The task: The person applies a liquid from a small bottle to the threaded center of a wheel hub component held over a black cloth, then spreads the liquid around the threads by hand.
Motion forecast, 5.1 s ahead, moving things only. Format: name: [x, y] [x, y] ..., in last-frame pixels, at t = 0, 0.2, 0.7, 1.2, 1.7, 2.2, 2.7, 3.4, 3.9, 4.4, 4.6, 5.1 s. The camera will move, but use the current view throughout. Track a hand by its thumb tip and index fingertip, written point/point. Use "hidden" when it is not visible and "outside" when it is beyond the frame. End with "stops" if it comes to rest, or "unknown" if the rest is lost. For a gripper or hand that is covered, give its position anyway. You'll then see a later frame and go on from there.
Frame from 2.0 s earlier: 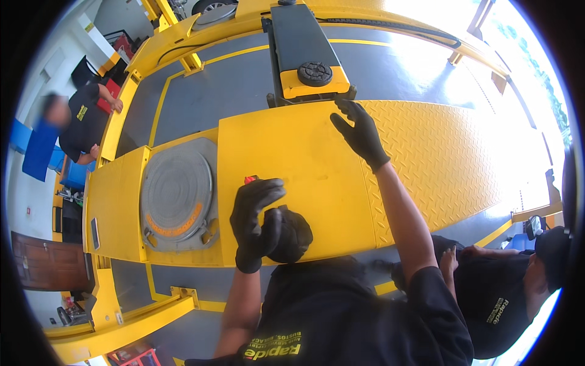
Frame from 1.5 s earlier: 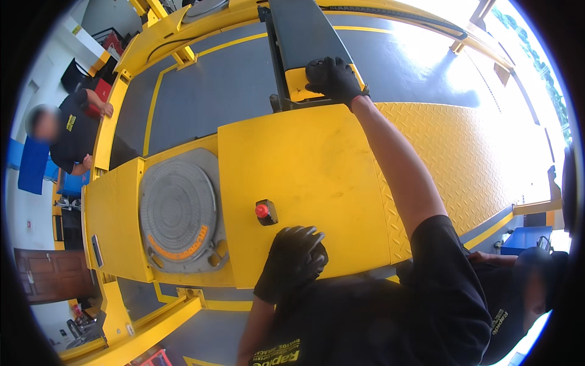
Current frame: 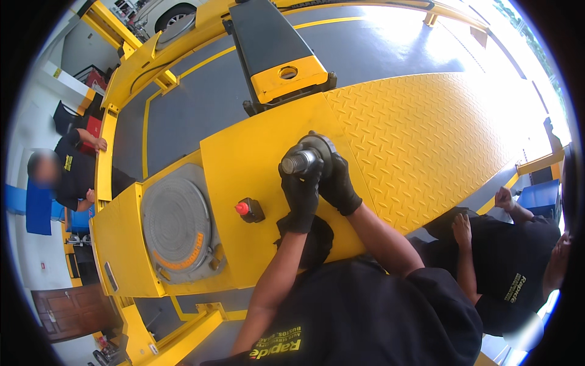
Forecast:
round metal hub with threaded shaft and black pad: [309, 156] [313, 162] [308, 161] [305, 165] [284, 175] [294, 183] [299, 176] [300, 172] [294, 178] [294, 173] [297, 174] [292, 171]
small black bottle with red nozzle: [250, 210] [250, 210] [250, 210] [250, 210] [250, 210] [250, 210] [250, 210] [257, 205] [357, 150] [339, 159] [341, 157] [346, 160]
crumpled black cloth: [314, 242] [314, 242] [314, 242] [314, 242] [314, 242] [308, 238] [313, 185] stops
left hand: [320, 163]/[300, 146] [322, 171]/[306, 148] [323, 165]/[295, 145] [276, 167]/[284, 144] [255, 172]/[280, 150] [262, 172]/[287, 145] [276, 167]/[286, 147] [284, 178]/[289, 154] [285, 179]/[269, 145] [290, 173]/[273, 147] [295, 177]/[285, 153] [287, 173]/[279, 146]
right hand: [310, 164]/[309, 141] [310, 166]/[311, 147] [332, 147]/[302, 145] [312, 166]/[309, 157] [311, 197]/[323, 168] [322, 217]/[322, 208] [347, 161]/[350, 146] [259, 211]/[262, 202] [349, 161]/[365, 138] [341, 167]/[339, 147] [340, 171]/[341, 148] [350, 174]/[348, 149]

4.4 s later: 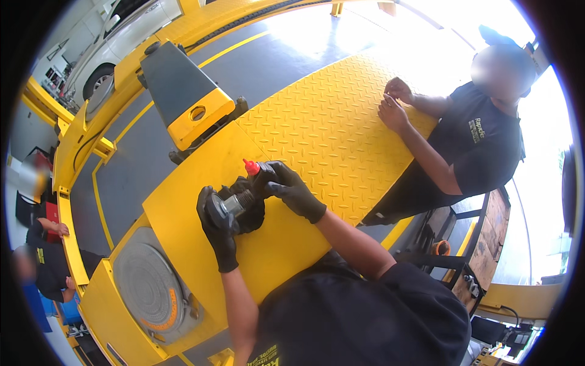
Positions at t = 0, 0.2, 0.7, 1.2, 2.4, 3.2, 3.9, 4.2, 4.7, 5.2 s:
small black bottle with red nozzle: [262, 178] [264, 176] [269, 178] [268, 156] [251, 168] [246, 166] [241, 161] [241, 165] [243, 167] [246, 165]
left hand: [224, 208]/[201, 189] [231, 210]/[213, 191] [221, 209]/[207, 186] [224, 209]/[208, 187] [226, 216]/[211, 193] [223, 215]/[208, 190] stops
right hand: [267, 186]/[260, 168] [267, 189]/[262, 168] [277, 189]/[270, 165] [277, 152]/[269, 137] [255, 152]/[247, 153] [250, 156]/[243, 144] [241, 165]/[240, 136] [236, 181]/[237, 147] [235, 190]/[231, 165] [239, 185]/[236, 161]

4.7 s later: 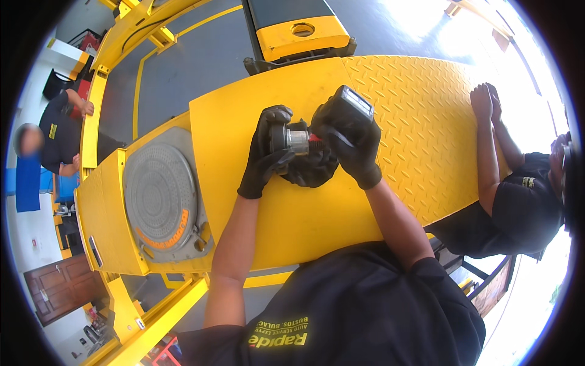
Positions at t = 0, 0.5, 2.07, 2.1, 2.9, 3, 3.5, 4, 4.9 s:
small black bottle with red nozzle: [342, 113] [344, 112] [354, 109] [354, 109] [356, 107] [359, 105] [337, 97] [343, 81] [342, 83]
left hand: [291, 153]/[286, 117] [290, 154]/[285, 117] [291, 156]/[285, 118] [291, 156]/[285, 118] [288, 155]/[283, 118] [288, 155]/[283, 119] [274, 150]/[271, 123] [275, 149]/[273, 125] [278, 156]/[275, 130]
right hand: [319, 134]/[328, 104] [324, 130]/[334, 102] [338, 126]/[346, 104] [338, 127]/[346, 104] [340, 122]/[347, 105] [347, 118]/[351, 104] [351, 83]/[340, 84] [345, 76]/[340, 81] [301, 167]/[297, 140]

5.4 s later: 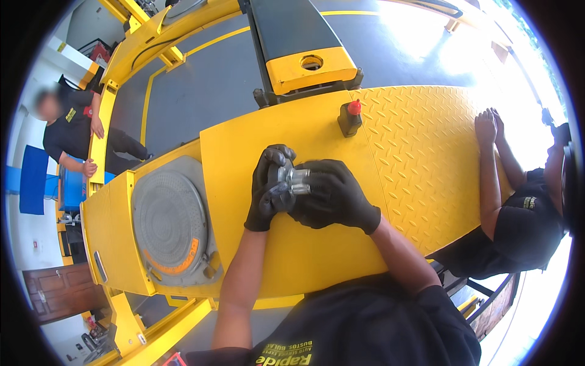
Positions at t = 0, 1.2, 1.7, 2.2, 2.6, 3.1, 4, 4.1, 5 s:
left hand: [282, 187]/[281, 162] [287, 189]/[288, 163] [289, 182]/[290, 159] [286, 182]/[288, 156] [293, 180]/[293, 155] [279, 180]/[282, 155] [288, 178]/[290, 155] stops
right hand: [307, 198]/[308, 170] [314, 196]/[313, 163] [314, 198]/[310, 173] [314, 187]/[313, 172] [313, 194]/[316, 168] [311, 194]/[313, 168] [318, 181]/[324, 159] [317, 187]/[320, 171] [315, 196]/[318, 166]

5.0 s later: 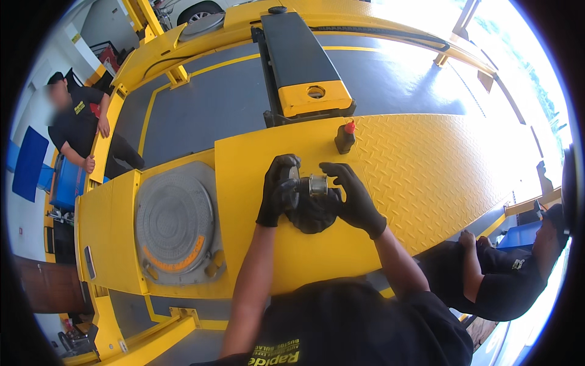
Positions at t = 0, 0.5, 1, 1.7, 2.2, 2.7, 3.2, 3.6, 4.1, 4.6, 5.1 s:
round metal hub with threaded shaft and black pad: [305, 185] [303, 183] [300, 186] [296, 187] [297, 186] [300, 189] [306, 188] [315, 192] [315, 189] [298, 190] [303, 190]
left hand: [293, 183]/[293, 163] [288, 181]/[289, 161] [286, 181]/[288, 162] [279, 181]/[283, 165] [282, 180]/[287, 164] [288, 181]/[294, 166] [291, 179]/[295, 166] [305, 178]/[305, 169] [300, 175]/[301, 165] [280, 184]/[286, 167] [291, 185]/[288, 168]
right hand: [318, 197]/[322, 171] [325, 195]/[324, 177] [319, 197]/[320, 184] [319, 194]/[317, 178] [317, 201]/[319, 183] [319, 198]/[321, 178] [330, 181]/[331, 170] [330, 194]/[330, 181] [327, 185]/[332, 176] [319, 201]/[318, 179] [317, 183]/[320, 186]

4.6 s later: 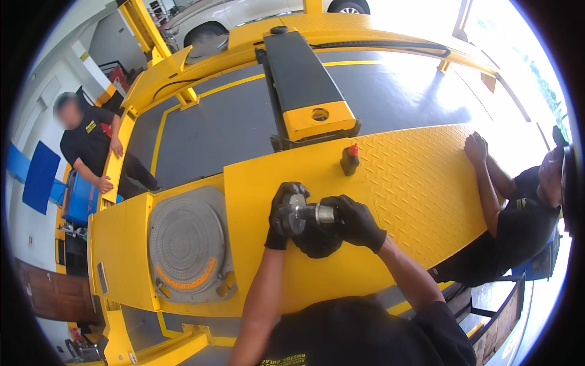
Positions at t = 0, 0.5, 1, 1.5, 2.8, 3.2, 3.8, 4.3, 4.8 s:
round metal hub with threaded shaft and black pad: [308, 213] [313, 212] [316, 214] [306, 210] [313, 212] [316, 211] [318, 211] stops
small black bottle with red nozzle: [350, 160] [350, 160] [350, 160] [350, 160] [350, 160] [355, 161] [361, 178] [360, 179] [356, 179]
left hand: [291, 208]/[297, 191] [301, 209]/[299, 192] [306, 210]/[303, 193] [287, 204]/[293, 188] [298, 209]/[299, 191] [304, 207]/[303, 190] [313, 211]/[307, 193] [319, 218]/[312, 197] [313, 217]/[311, 194]
right hand: [329, 224]/[328, 202] [327, 205]/[331, 208] [331, 212]/[332, 207] [322, 206]/[329, 199] [374, 172]/[344, 180] [362, 156]/[347, 158] [363, 175]/[352, 179] [359, 177]/[353, 179] [352, 180]/[353, 170]

